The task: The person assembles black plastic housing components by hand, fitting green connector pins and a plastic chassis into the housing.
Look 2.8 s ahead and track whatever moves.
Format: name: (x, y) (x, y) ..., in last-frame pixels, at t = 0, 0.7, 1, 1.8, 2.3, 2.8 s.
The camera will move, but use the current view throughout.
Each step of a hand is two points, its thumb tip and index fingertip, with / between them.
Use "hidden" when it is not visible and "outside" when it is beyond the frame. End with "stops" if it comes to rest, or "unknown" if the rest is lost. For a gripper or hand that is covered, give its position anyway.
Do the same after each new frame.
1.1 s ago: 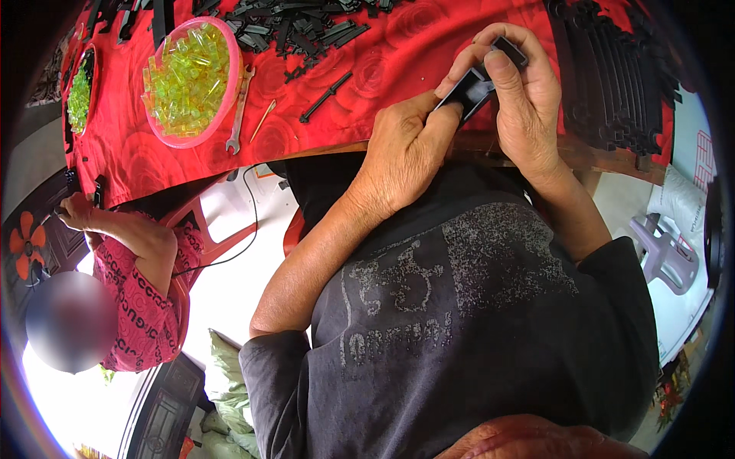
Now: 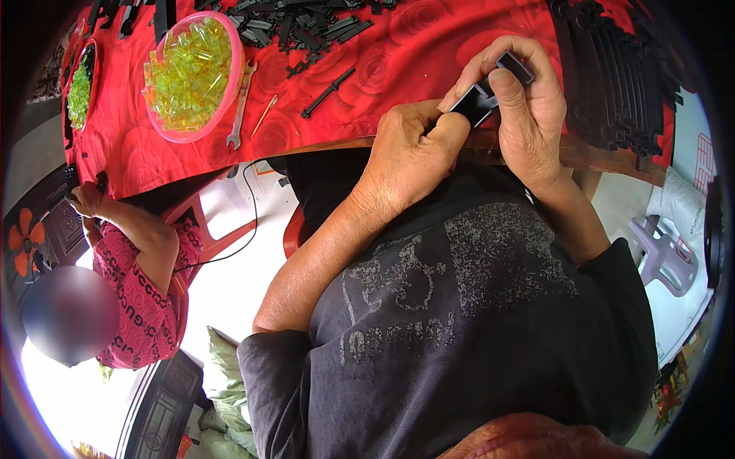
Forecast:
long black plastic housing: (481, 99) (480, 101) (478, 105) (459, 131) (450, 134) (455, 141)
left hand: (452, 121)/(453, 146) (458, 124)/(459, 139) (452, 132)/(456, 141) (432, 141)/(433, 148) (432, 139)/(428, 143) (436, 149)/(434, 131)
right hand: (497, 68)/(482, 59) (506, 65)/(488, 56) (509, 67)/(490, 56) (481, 122)/(462, 105) (467, 125)/(451, 117) (476, 138)/(463, 133)

